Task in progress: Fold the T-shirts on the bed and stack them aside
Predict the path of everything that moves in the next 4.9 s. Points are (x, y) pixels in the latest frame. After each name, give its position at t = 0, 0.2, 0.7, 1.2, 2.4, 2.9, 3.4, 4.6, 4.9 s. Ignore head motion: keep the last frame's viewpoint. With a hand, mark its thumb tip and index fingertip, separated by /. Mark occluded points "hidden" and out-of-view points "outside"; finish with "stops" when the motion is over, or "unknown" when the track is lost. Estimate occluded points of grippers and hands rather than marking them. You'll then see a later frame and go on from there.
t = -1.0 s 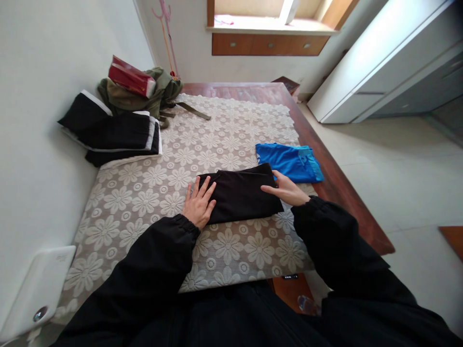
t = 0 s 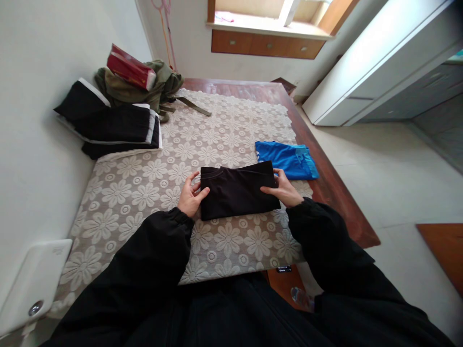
plain black folded garment: (239, 191) (239, 190) (234, 189) (265, 162) (292, 158) (281, 160) (292, 158) (288, 161) (288, 161)
black printed T-shirt with white trim: (107, 118) (107, 118) (107, 118) (107, 118) (107, 118) (107, 118) (107, 118) (136, 119) (192, 174)
left hand: (211, 188)/(199, 173) (212, 189)/(197, 170) (203, 186)/(189, 170) (209, 187)/(205, 177) (209, 190)/(208, 185) (210, 189)/(209, 185) (210, 189)/(209, 185) (141, 124)/(142, 114) (214, 199)/(214, 189)
right hand: (260, 188)/(269, 173) (262, 187)/(269, 170) (258, 187)/(268, 163) (289, 147)/(296, 104) (314, 150)/(314, 143) (283, 151)/(291, 133) (255, 165)/(256, 148) (244, 160)/(233, 153) (225, 178)/(227, 162)

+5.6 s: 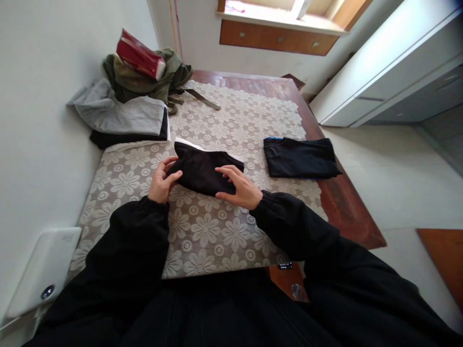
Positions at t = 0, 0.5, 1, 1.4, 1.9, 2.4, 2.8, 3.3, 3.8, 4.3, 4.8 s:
black printed T-shirt with white trim: (205, 171) (204, 168) (233, 170) (240, 176) (225, 167) (213, 151) (208, 150) (210, 150) (214, 157) (211, 175) (210, 175)
left hand: (183, 174)/(177, 161) (182, 176)/(169, 154) (186, 179)/(181, 173) (186, 176)/(181, 162) (176, 141)/(153, 116) (156, 143)/(143, 121) (156, 132)/(152, 121) (147, 133)/(146, 124) (118, 162)/(111, 154) (158, 145)/(153, 134) (150, 141)/(143, 128)
right hand: (220, 190)/(218, 166) (201, 186)/(194, 180) (250, 164)/(242, 157) (298, 170)/(292, 160) (287, 157)/(290, 134) (267, 143)/(269, 143) (257, 139)/(254, 132) (266, 136)/(263, 134) (291, 172)/(290, 168) (259, 145)/(256, 141) (256, 147)/(257, 139)

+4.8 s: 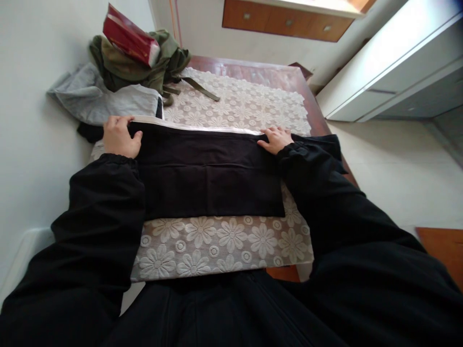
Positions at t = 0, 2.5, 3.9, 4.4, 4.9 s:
black printed T-shirt with white trim: (207, 172) hidden hidden hidden (206, 231)

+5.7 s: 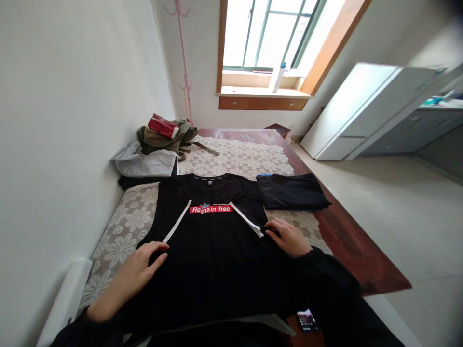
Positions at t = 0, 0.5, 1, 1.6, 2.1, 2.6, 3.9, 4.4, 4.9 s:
white power bank: (67, 299) (67, 299) (95, 277) (75, 287) (81, 283) (82, 279) (69, 290) stops
left hand: (167, 254)/(169, 250) (159, 249)/(164, 245) (106, 282)/(100, 263) (72, 286)/(64, 275) (69, 284)/(65, 271) (68, 284)/(78, 264) (189, 203)/(181, 193) (187, 203)/(173, 192) (188, 205)/(174, 192)
right hand: (268, 230)/(266, 231) (242, 207)/(246, 194) (243, 207)/(246, 194) (242, 207)/(246, 194) (242, 207)/(246, 194) (242, 207)/(246, 194) (239, 201)/(245, 188) (238, 202)/(243, 188) (241, 209)/(239, 200)

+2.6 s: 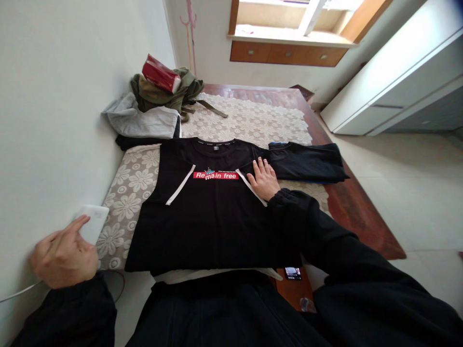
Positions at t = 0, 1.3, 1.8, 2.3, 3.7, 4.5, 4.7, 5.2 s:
black printed T-shirt with white trim: (213, 212) (217, 212) (216, 212) (216, 209) (214, 211) (214, 217) (215, 222) (216, 210)
white power bank: (88, 229) (78, 236) stops
left hand: (77, 232)/(84, 216) (192, 167)/(183, 156) (190, 168)/(175, 155) (191, 169)/(176, 155) (179, 271)/(177, 268) (148, 291)/(160, 285) (148, 296)/(148, 299) (115, 252)/(115, 242)
right hand: (248, 175)/(254, 162) (245, 169)/(254, 156) (245, 169)/(252, 155) (248, 176)/(246, 167) (259, 276)/(249, 272) (272, 279)/(265, 280) (294, 293)/(294, 298) (329, 242)/(332, 235)

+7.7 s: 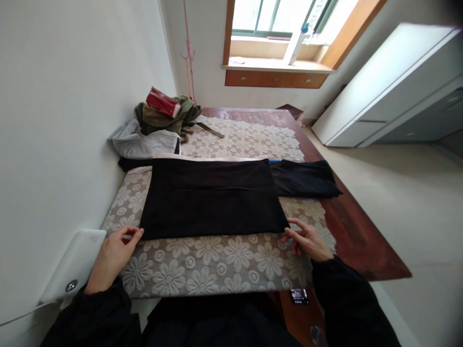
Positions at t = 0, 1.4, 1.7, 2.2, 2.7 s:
black printed T-shirt with white trim: (212, 197) (212, 206) (212, 206) (209, 215) (211, 200)
left hand: (142, 230)/(137, 235) (140, 249)/(134, 238) (134, 240)/(134, 238) (107, 233)/(107, 232) (147, 187)/(144, 183)
right hand: (284, 230)/(284, 222) (293, 238)/(292, 228) (294, 238)/(293, 232) (322, 226)/(319, 224) (267, 176)/(267, 175)

